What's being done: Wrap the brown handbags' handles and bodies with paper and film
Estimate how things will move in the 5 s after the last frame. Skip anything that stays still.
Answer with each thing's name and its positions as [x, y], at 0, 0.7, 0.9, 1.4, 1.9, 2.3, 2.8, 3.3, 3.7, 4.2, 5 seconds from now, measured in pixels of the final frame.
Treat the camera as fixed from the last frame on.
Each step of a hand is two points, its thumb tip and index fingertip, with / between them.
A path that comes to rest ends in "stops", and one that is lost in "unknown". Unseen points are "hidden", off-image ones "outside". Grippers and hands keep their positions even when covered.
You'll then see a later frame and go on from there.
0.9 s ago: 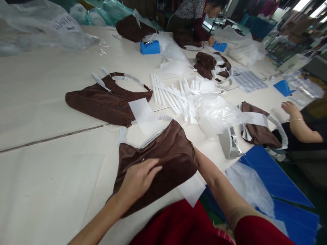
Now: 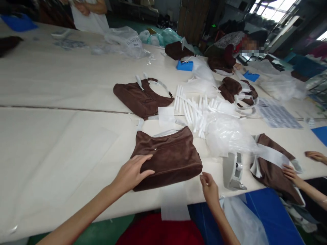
brown handbag: [168, 159] [166, 157] [167, 158] [169, 158] [168, 158] [168, 157] [167, 158] [164, 156] [164, 153] stops
white foam liner sheet: [77, 174] [77, 174] [77, 174] [77, 174] [77, 174] [77, 174] [77, 174] [77, 174] [77, 174] [77, 174] [67, 172]
left hand: [155, 170]/[155, 158] [155, 173]/[159, 166] [159, 167]/[160, 169] [139, 176]/[145, 175] [138, 174]/[141, 171] [135, 175]/[141, 176] [157, 163]/[157, 159] [167, 173]/[171, 159] [158, 172]/[162, 162] [163, 174]/[168, 161] [167, 175]/[169, 161]

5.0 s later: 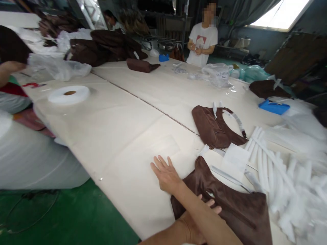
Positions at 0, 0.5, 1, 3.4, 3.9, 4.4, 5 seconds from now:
white foam liner sheet: [146, 160] [149, 150] outside outside stops
white foam tube: hidden hidden hidden hidden [287, 167] outside outside
left hand: [214, 241]/[223, 221] outside/[220, 231] [207, 241]/[223, 230] unknown
right hand: [186, 203]/[185, 186] [171, 157]/[167, 154] outside outside/[311, 232] [276, 164]/[280, 161] outside [213, 237]/[208, 244]

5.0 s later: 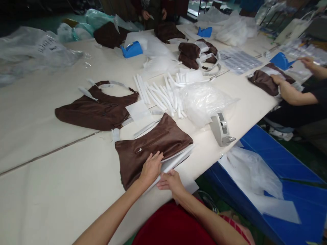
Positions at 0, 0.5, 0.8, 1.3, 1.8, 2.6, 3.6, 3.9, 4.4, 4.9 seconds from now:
white foam wrapping strip: [186, 189] [186, 189] [186, 189] [186, 189] [186, 189] [135, 120] [160, 148] [159, 148] [161, 150] [161, 153]
left hand: [158, 161]/[164, 156] [159, 167]/[166, 161] [161, 169]/[168, 163] [168, 174]/[169, 162] [168, 167]/[168, 156] [167, 169]/[167, 156] [161, 171]/[164, 161] [163, 171]/[166, 160] [163, 170]/[166, 160] [162, 171]/[167, 164]
right hand: [160, 171]/[165, 174] [155, 168]/[155, 167] [159, 174]/[159, 175] [176, 169]/[166, 162] [167, 147]/[163, 146] [142, 125]/[142, 126] [171, 154]/[163, 160] [179, 157]/[168, 156] [187, 180]/[179, 183] [169, 164]/[171, 166]

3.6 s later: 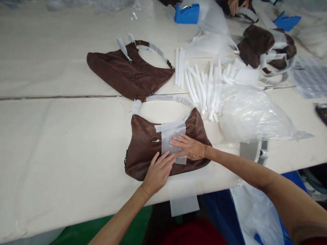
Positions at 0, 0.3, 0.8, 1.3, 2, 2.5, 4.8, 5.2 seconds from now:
white foam wrapping strip: [174, 142] [174, 141] [175, 144] [175, 149] [176, 151] [176, 152] [177, 148] [176, 152]
piece of clear tape: hidden hidden hidden hidden hidden hidden [259, 181] [218, 182]
left hand: [167, 169]/[175, 161] [169, 168]/[176, 159] [169, 168]/[176, 159] [168, 170]/[175, 163] [171, 160]/[167, 165] [169, 159]/[166, 161] [172, 154]/[166, 159] [170, 155]/[164, 162]
right hand: [184, 154]/[172, 156] [192, 163]/[182, 157] [190, 192]/[180, 189] [180, 167]/[180, 169] [189, 149]/[190, 153] [186, 159]/[188, 163] [264, 185]/[261, 190] [231, 188]/[232, 192]

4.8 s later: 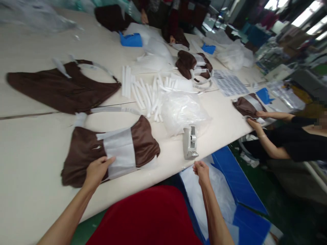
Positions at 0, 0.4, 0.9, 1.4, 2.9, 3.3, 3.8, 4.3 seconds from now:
white foam wrapping strip: [120, 153] [120, 156] [119, 158] [121, 156] [120, 153] [119, 157] [122, 160] [119, 160]
piece of clear tape: [192, 162] [149, 170] [120, 151] [123, 147] [123, 147] [123, 147] hidden hidden
piece of clear tape: hidden hidden hidden hidden hidden [154, 168] [111, 154] [110, 153]
right hand: [194, 164]/[196, 169] [156, 171]/[160, 174] [129, 153]/[130, 152] [134, 127]/[140, 129] unknown

